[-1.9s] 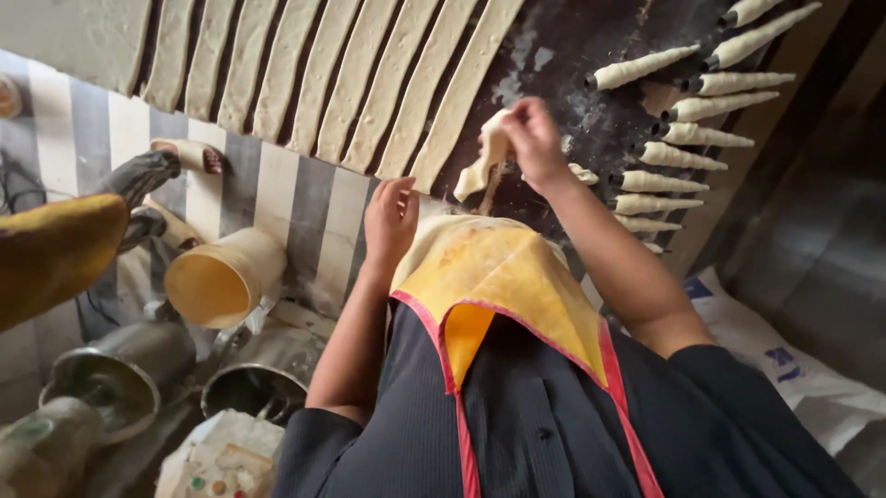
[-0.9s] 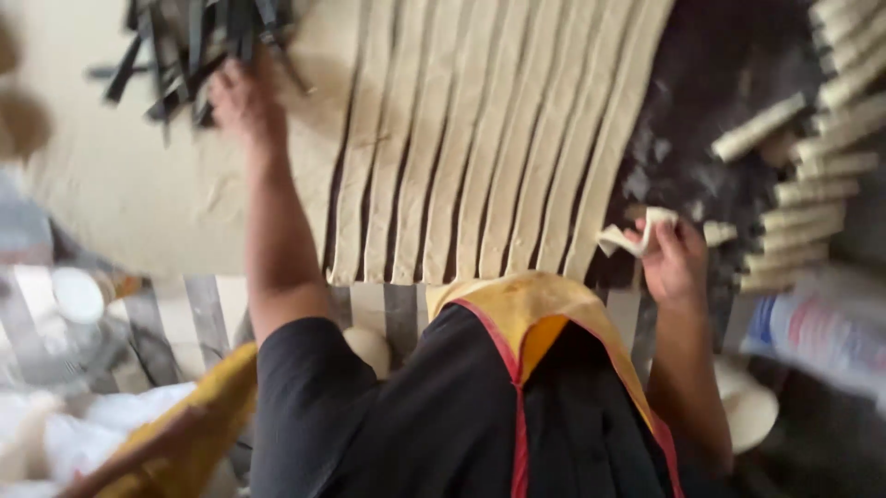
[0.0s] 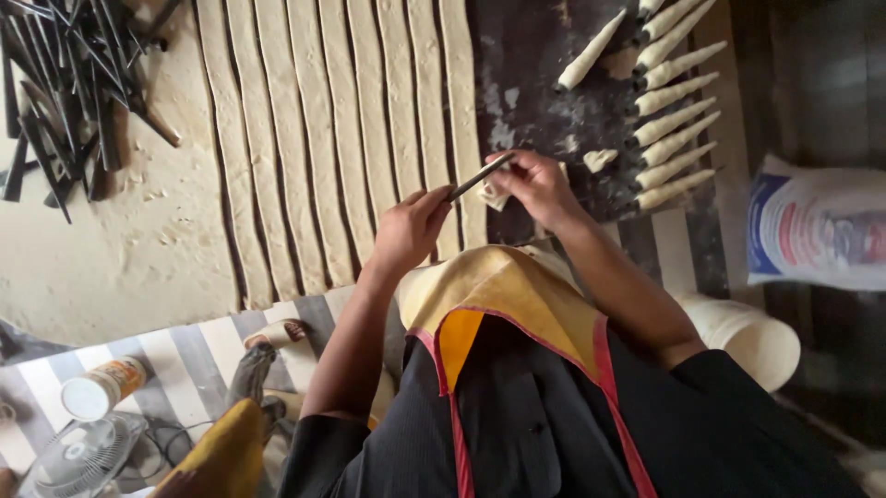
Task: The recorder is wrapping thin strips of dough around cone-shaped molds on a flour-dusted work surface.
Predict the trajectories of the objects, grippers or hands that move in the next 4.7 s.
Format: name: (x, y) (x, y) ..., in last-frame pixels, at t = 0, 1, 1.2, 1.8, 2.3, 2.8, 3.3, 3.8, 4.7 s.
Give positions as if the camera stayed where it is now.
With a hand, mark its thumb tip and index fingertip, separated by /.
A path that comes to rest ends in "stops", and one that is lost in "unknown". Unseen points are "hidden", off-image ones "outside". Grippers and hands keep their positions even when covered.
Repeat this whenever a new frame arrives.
short dough strip: (496, 185) (501, 166) (503, 162) (495, 171) (491, 174) (489, 177) (491, 180) (489, 176) (488, 167)
left hand: (448, 207)/(450, 189) (475, 220)/(473, 194) (478, 224)/(479, 207) (471, 223)/(469, 207) (465, 226)/(461, 228) (442, 227)/(445, 218) (444, 227)/(447, 223) (450, 224)/(449, 224) (453, 219)/(450, 215)
right hand: (497, 172)/(489, 162) (506, 150)/(489, 148) (512, 160)/(489, 154) (497, 184)/(478, 174) (485, 196)/(470, 187) (485, 198)/(468, 188) (478, 204)/(463, 193) (475, 207)/(461, 197) (476, 205)/(462, 189)

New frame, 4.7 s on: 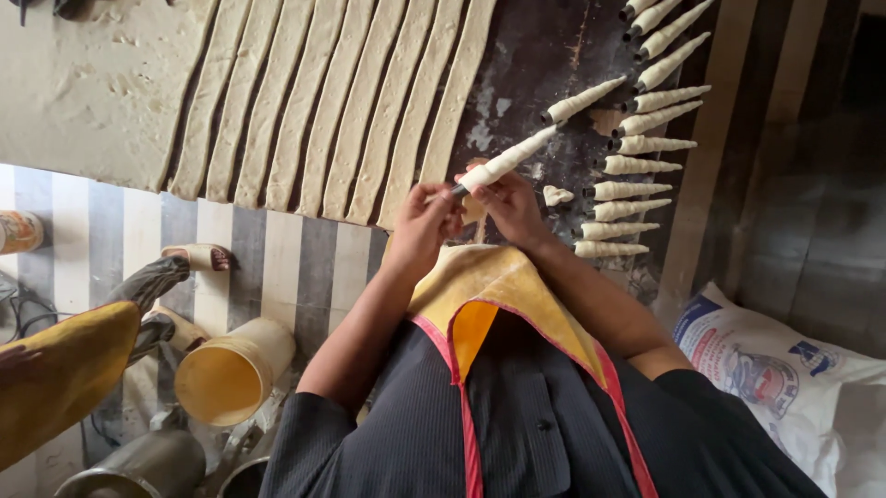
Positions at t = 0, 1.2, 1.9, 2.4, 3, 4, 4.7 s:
short dough strip: (504, 159) (487, 143) (490, 142) (507, 143) (542, 148) (579, 148) (572, 133)
dark metal cone mold: (504, 159) (501, 142) (501, 141) (518, 143) (556, 147) (594, 148) (669, 163)
left hand: (448, 195)/(446, 190) (443, 195)/(436, 189) (440, 190)/(435, 191) (455, 189)/(451, 188) (494, 189)/(488, 169) (561, 176)/(563, 144) (509, 179)/(515, 150)
right hand: (477, 190)/(469, 170) (461, 180)/(453, 169) (466, 184)/(459, 184) (474, 193)/(466, 183) (494, 192)/(491, 180) (536, 194)/(542, 176) (571, 188)/(568, 179)

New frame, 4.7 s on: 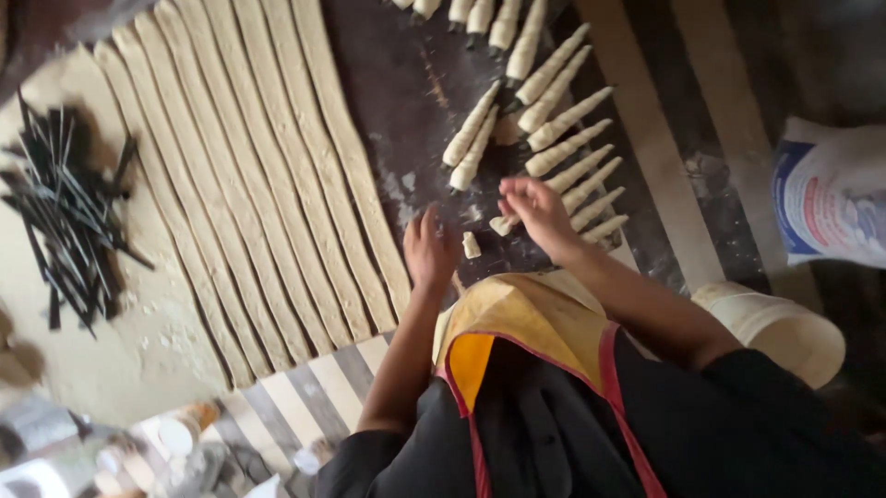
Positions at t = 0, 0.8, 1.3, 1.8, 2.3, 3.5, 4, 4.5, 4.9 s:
long dough strip: (352, 152) (371, 148) (440, 253) (459, 291) (373, 367) (402, 319) (418, 326) (443, 317) (456, 312)
dark metal cone mold: hidden hidden hidden hidden hidden (106, 265) (376, 348) (425, 278) (421, 285)
left hand: (449, 225)/(434, 202) (407, 292)/(402, 283) (448, 241)/(446, 235) (430, 274)/(423, 260) (426, 303)/(423, 297) (119, 265)/(125, 261) (347, 329)/(367, 324) (405, 313)/(405, 286) (407, 305)/(408, 292)
right hand: (507, 193)/(502, 185) (363, 46)/(370, 37) (480, 269)/(475, 250) (491, 197)/(497, 189) (439, 282)/(427, 257) (423, 280)/(416, 281) (428, 249)/(422, 252) (438, 250)/(430, 243) (440, 264)/(431, 258)

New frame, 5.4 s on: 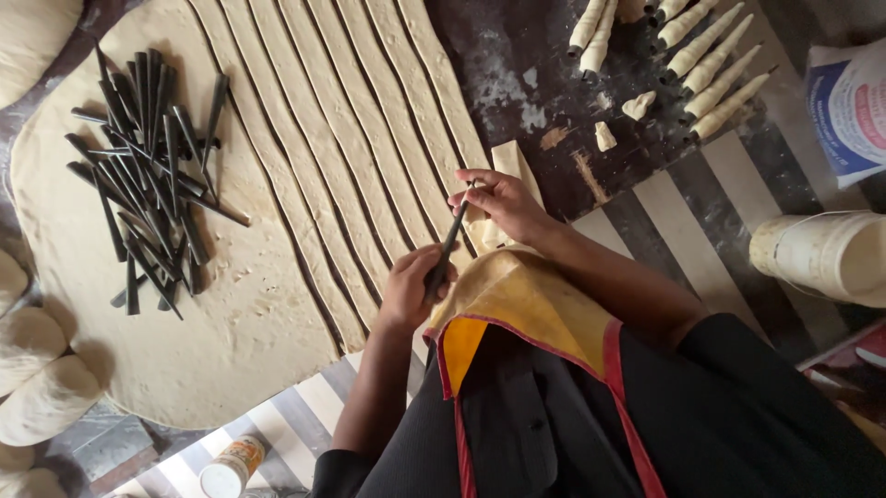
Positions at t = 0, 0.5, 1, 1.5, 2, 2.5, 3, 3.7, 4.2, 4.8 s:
long dough strip: (498, 205) (493, 219) (496, 211) (495, 220) (484, 221) (476, 231) (473, 245) (464, 266) stops
dark metal cone mold: (448, 242) (456, 224) (450, 225) (462, 228) (453, 209) (458, 208) (462, 198) (454, 218) stops
left hand: (435, 252)/(452, 244) (444, 251)/(448, 236) (432, 243)/(457, 239) (447, 240)/(460, 236) (441, 237)/(437, 233) (436, 237)/(436, 235) (430, 242)/(431, 240) (425, 263)/(426, 259) (424, 264)/(422, 257) (422, 271)/(413, 271)
right hand: (469, 193)/(458, 175) (470, 191)/(458, 189) (475, 203)/(459, 195) (466, 201)/(457, 203) (459, 204)/(446, 197) (462, 207)/(450, 197) (459, 213)/(447, 200) (446, 239)/(436, 230) (440, 240)/(428, 231) (442, 251)/(431, 244)

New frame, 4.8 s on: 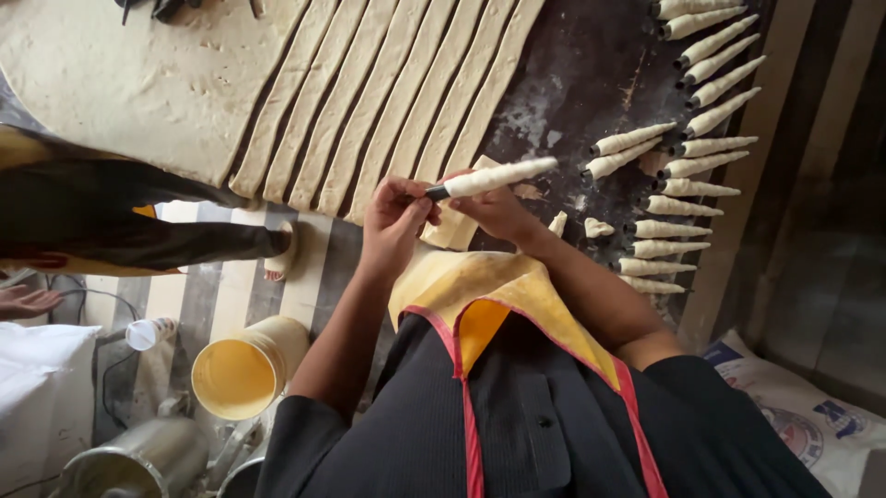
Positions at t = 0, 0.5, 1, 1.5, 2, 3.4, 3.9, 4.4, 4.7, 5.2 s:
long dough strip: (455, 224) (446, 226) (456, 211) (456, 209) (454, 212) (545, 215) (573, 222) (567, 225) (604, 219) (603, 220)
dark metal cone mold: (490, 178) (494, 165) (492, 172) (497, 170) (502, 176) (557, 174) (571, 183) (568, 165) (559, 189) (544, 133)
left hand: (426, 198)/(420, 192) (432, 196)/(420, 179) (438, 195)/(431, 190) (434, 191)/(437, 188) (442, 194)/(442, 190) (479, 177)/(478, 173) (487, 185)/(486, 177) (493, 185)/(487, 177) (521, 203)/(528, 158) (501, 143)/(498, 131)
right hand: (451, 197)/(445, 183) (465, 197)/(454, 187) (465, 190)/(458, 176) (465, 191)/(460, 177) (468, 194)/(463, 178) (497, 191)/(494, 172) (504, 194)/(506, 169) (502, 191)/(499, 179) (496, 202)/(493, 190) (488, 198)/(488, 182)

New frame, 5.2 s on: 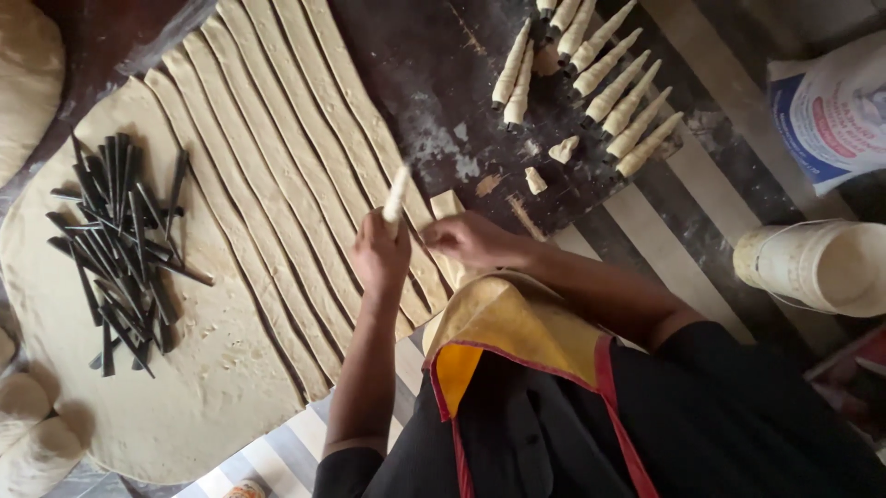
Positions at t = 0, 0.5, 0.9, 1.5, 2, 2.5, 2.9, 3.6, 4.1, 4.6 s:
long dough strip: (448, 242) (447, 278) (447, 278) (447, 278) (415, 271) (436, 262) (413, 266) (454, 233) (479, 243) (484, 232)
dark metal cone mold: (396, 198) (450, 163) (456, 106) (500, 62) stops
dark metal cone mold: (180, 270) (180, 270) (180, 270) hidden hidden (183, 298) (189, 314) (386, 314) (451, 258) (445, 247)
left hand: (399, 215)/(387, 212) (454, 195)/(428, 171) (451, 140)/(439, 113) (375, 251)/(371, 241) (345, 309)/(346, 302) (197, 288)/(178, 291) (199, 302)/(191, 298) (399, 308)/(404, 279) (449, 291)/(442, 256) (424, 269)/(424, 253)
right hand: (429, 256)/(418, 246) (452, 211)/(442, 214) (477, 196)/(479, 163) (459, 230)/(455, 222) (459, 202)/(458, 200) (506, 189)/(498, 186) (492, 201)/(483, 195) (476, 175)/(469, 172) (466, 198)/(460, 196) (471, 217)/(460, 213)

